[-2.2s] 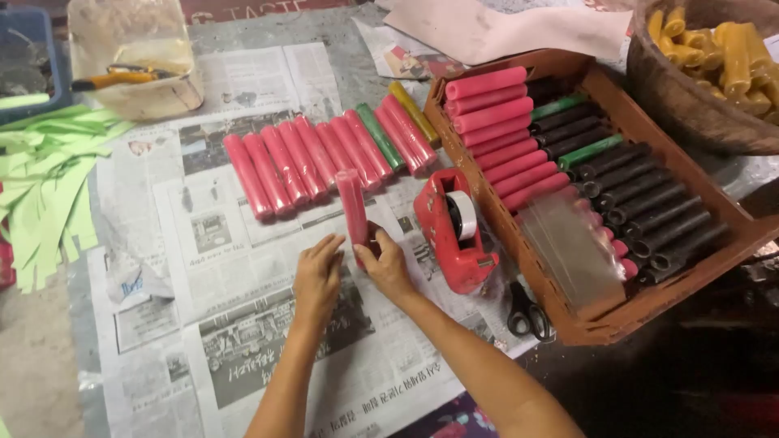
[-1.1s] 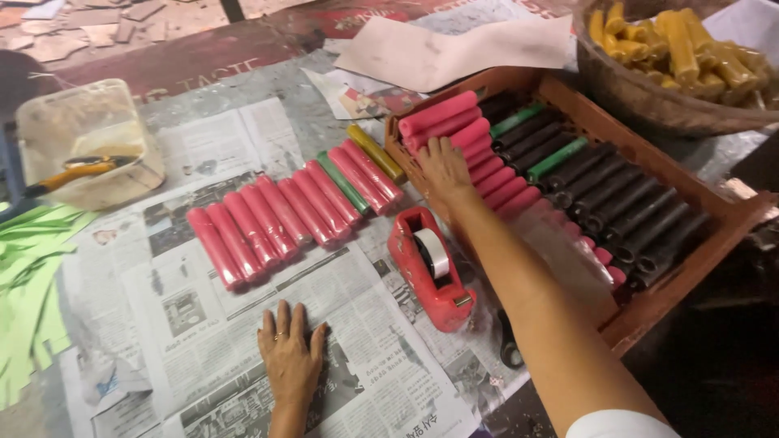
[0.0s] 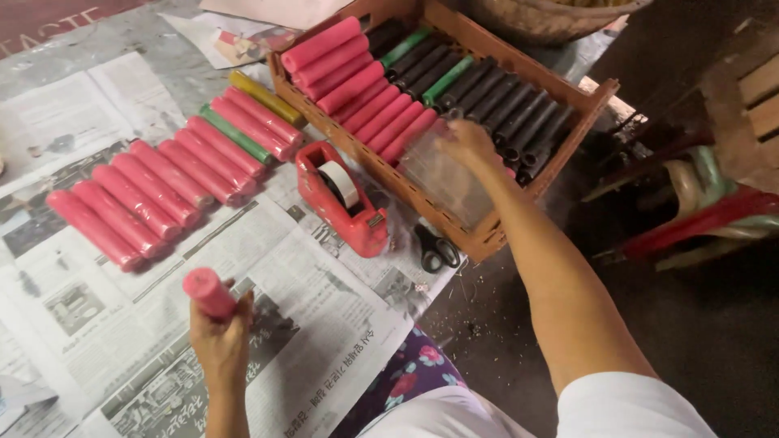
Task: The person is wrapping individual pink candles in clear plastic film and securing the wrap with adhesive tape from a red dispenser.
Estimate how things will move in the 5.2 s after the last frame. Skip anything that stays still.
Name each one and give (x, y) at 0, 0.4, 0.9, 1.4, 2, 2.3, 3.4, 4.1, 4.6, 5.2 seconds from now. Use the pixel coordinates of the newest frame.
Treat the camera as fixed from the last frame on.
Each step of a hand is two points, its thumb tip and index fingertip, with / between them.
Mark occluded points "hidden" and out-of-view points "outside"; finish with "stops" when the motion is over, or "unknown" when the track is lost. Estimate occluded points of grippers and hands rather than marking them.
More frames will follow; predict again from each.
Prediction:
pink candle: (217, 302) (204, 322) (208, 317) (203, 324) outside (124, 396) (312, 255) (244, 301) (245, 310) (254, 301)
clear plastic film sheet: hidden (445, 174) (445, 176) (404, 189) (221, 333) (233, 314) (266, 297) (252, 307) (254, 304) (260, 294)
left hand: (246, 300)/(225, 287) (241, 317)/(224, 307) (241, 313)/(225, 306) (239, 316)/(219, 310) outside (188, 368)/(160, 373) (251, 326)/(236, 305) (256, 325)/(260, 323) (258, 321)/(261, 327) (257, 317)/(259, 323)
right hand: (434, 146)/(443, 139) (472, 154)/(480, 137) (485, 149)/(472, 149) (400, 164)/(393, 162) (242, 288)/(225, 281) (258, 269)/(244, 254) (307, 250)/(309, 249) (259, 307)/(236, 291) (268, 311)/(250, 299) (272, 303)/(255, 296)

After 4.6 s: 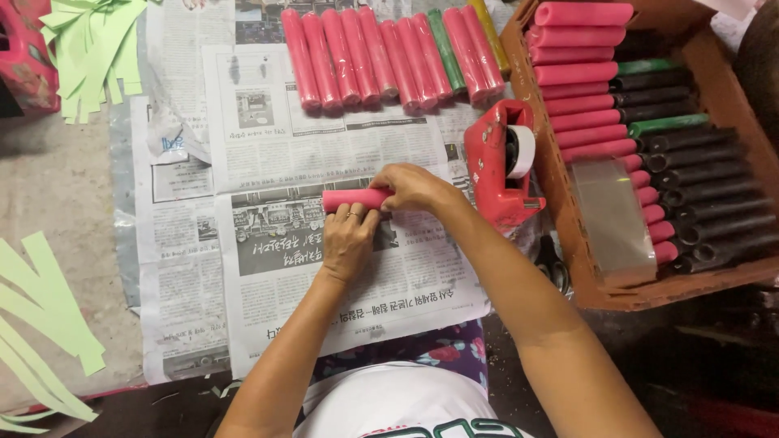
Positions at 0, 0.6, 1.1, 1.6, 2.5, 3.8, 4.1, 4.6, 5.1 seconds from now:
pink candle: (375, 200) (379, 199) (382, 193) (389, 193) (391, 192) (380, 188) stops
clear plastic film sheet: (371, 201) (380, 195) (383, 189) (389, 193) (393, 193) (380, 188) stops
left hand: (374, 216)/(373, 222) (372, 213)/(371, 218) (377, 200)/(373, 204) (376, 192)/(370, 196) (379, 197)/(384, 186) (374, 184)/(381, 178) stops
right hand: (383, 214)/(373, 194) (387, 210)/(375, 195) (389, 207)/(381, 194) (414, 215)/(411, 187) (536, 199)/(533, 199) (385, 190)/(387, 180) (388, 192)/(400, 167) (380, 197)/(384, 179) (388, 201)/(390, 181)

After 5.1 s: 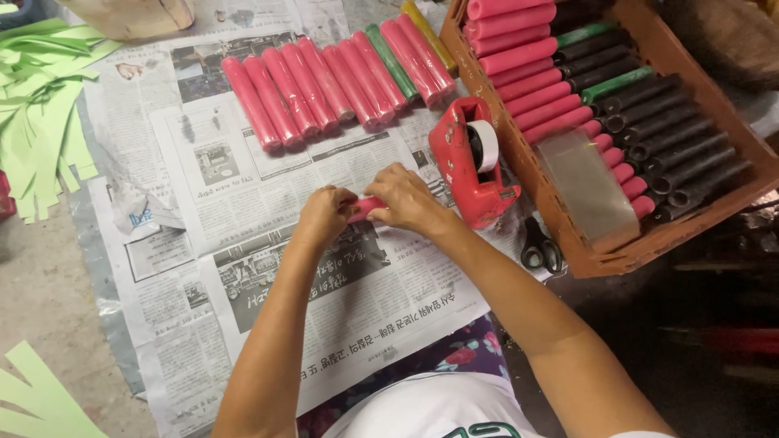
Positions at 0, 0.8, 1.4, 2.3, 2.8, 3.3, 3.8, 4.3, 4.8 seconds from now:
pink candle: (359, 211) (357, 213) (374, 203) (370, 198) (373, 198) (376, 197) (373, 199) (365, 200) (365, 196)
clear plastic film sheet: (359, 211) (357, 213) (374, 203) (371, 200) (374, 201) (378, 201) (375, 203) (366, 202) (365, 198)
left hand: (355, 208)/(357, 199) (361, 193)/(362, 189) (361, 223)/(361, 176) (345, 216)/(358, 199) (349, 219)/(356, 202) (346, 217)/(354, 191) (344, 214)/(355, 193) (349, 218)/(355, 184) (343, 209)/(354, 192)
right hand: (372, 218)/(369, 198) (373, 215)/(376, 204) (381, 208)/(381, 165) (402, 197)/(404, 186) (404, 199)/(401, 179) (410, 181)/(411, 181) (417, 172)/(411, 175) (385, 206)/(375, 186) (379, 193)/(379, 184)

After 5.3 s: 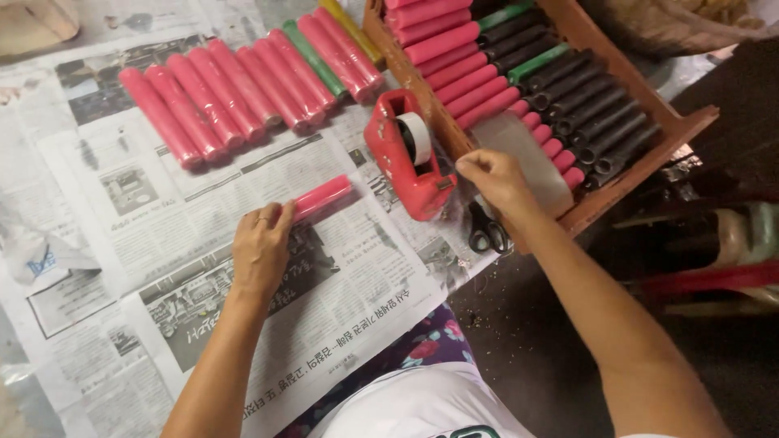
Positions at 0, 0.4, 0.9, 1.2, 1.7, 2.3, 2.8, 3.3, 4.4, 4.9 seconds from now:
pink candle: (304, 204) (308, 203) (300, 201) (301, 205) (297, 211) (298, 201) (312, 184) (294, 183) (307, 199) (300, 193)
clear plastic film sheet: (306, 207) (309, 206) (301, 203) (302, 208) (297, 211) (298, 201) (312, 184) (294, 183) (307, 199) (300, 193)
left hand: (282, 223)/(291, 205) (281, 222)/(292, 206) (282, 222)/(287, 202) (281, 227)/(288, 209) (283, 234)/(291, 218) (272, 235)/(289, 207) (300, 226)/(288, 192) (292, 188)/(254, 147) (320, 197)/(299, 167) (306, 184)/(279, 149)
right hand: (460, 164)/(458, 162) (441, 175)/(440, 173) (434, 216)/(431, 219) (350, 215)/(350, 219) (302, 209)/(309, 215) (313, 210)/(323, 206) (299, 181)/(313, 182) (299, 203)/(289, 182) (465, 187)/(465, 186) (403, 220)/(401, 218)

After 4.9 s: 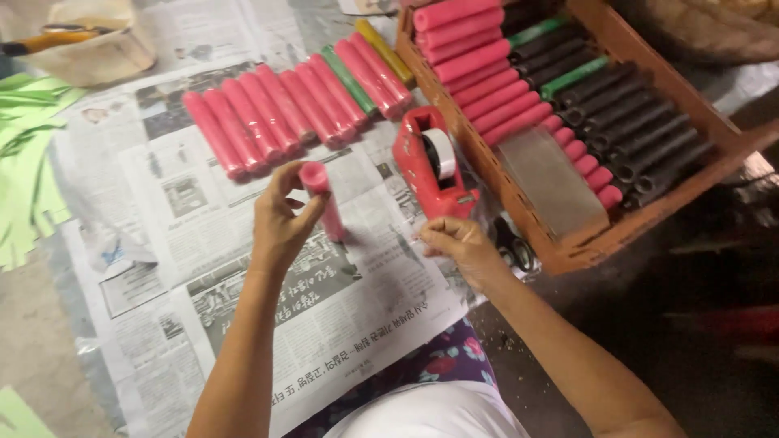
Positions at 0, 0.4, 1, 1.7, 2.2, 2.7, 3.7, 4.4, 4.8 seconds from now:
left hand: (331, 195)/(309, 164) (319, 191)/(305, 159) (328, 192)/(313, 164) (349, 223)/(316, 166) (347, 204)/(322, 187) (341, 216)/(317, 188) (346, 207)/(321, 181) (347, 210)/(315, 168) (345, 204)/(332, 179)
right hand: (421, 233)/(420, 231) (323, 168)/(311, 175) (319, 179)/(319, 169) (324, 183)/(321, 164) (333, 236)/(338, 200) (397, 183)/(396, 163) (447, 238)/(446, 242) (330, 171)/(315, 180) (320, 187)/(323, 174)

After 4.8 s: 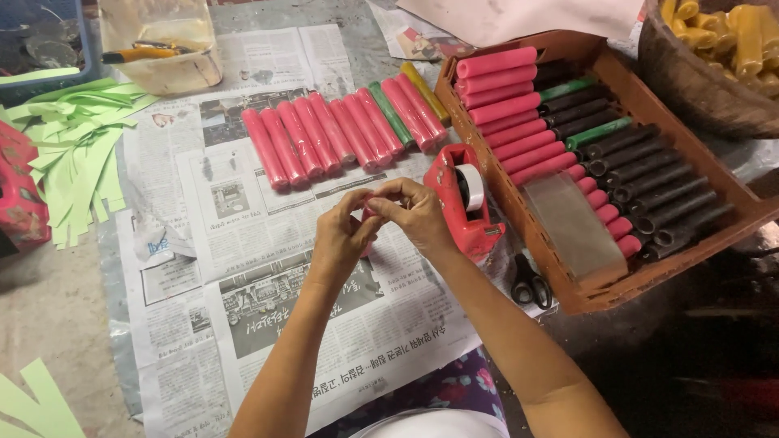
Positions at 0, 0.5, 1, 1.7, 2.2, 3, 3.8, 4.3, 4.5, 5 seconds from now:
pink candle: (368, 221) (380, 224) (395, 241) (369, 213) (366, 210) (374, 215) (366, 214) (361, 211) (365, 213) (373, 216)
clear plastic film sheet: (368, 221) (380, 224) (395, 241) (369, 213) (366, 210) (374, 215) (366, 214) (361, 211) (365, 213) (373, 216)
left hand: (387, 219)/(377, 195) (390, 242)/(381, 197) (416, 276)/(414, 243) (370, 228)/(336, 192) (383, 204)/(362, 183) (382, 208)/(371, 188) (375, 203)/(360, 176) (376, 208)/(354, 167) (373, 197)/(362, 169) (392, 218)/(379, 189)
right hand: (367, 201)/(370, 190) (381, 199)/(371, 185) (412, 217)/(383, 241) (363, 231)/(372, 208) (363, 233)/(371, 212) (493, 214)/(491, 212) (421, 213)/(410, 211) (381, 169)/(364, 178) (379, 168)/(364, 175) (365, 189)/(377, 165)

